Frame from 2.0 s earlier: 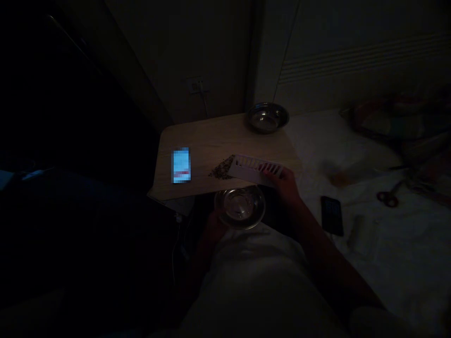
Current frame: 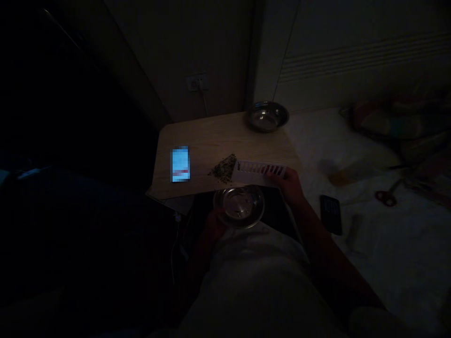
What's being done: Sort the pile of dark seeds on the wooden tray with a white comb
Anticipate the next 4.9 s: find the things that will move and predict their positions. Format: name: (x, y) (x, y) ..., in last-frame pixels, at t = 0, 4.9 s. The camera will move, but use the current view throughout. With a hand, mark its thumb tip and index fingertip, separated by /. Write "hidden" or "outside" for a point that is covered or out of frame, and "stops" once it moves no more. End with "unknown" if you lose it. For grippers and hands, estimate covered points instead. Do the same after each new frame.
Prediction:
white slotted comb: (257, 174) (239, 181)
right hand: (266, 174)/(267, 173) (247, 183)/(247, 182)

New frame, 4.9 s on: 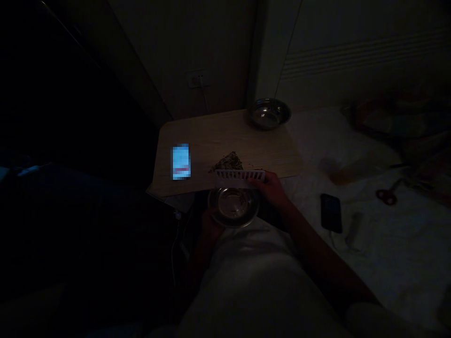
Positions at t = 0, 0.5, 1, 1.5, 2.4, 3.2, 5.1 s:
white slotted comb: (240, 178) (239, 178) (239, 179) (239, 179) (238, 179) (239, 179) (249, 164)
right hand: (248, 180)/(248, 180) (248, 180)/(247, 179) (247, 180)/(247, 180) (247, 180)/(247, 180) (247, 181)/(247, 180) (247, 181)/(247, 180) (256, 166)/(255, 163)

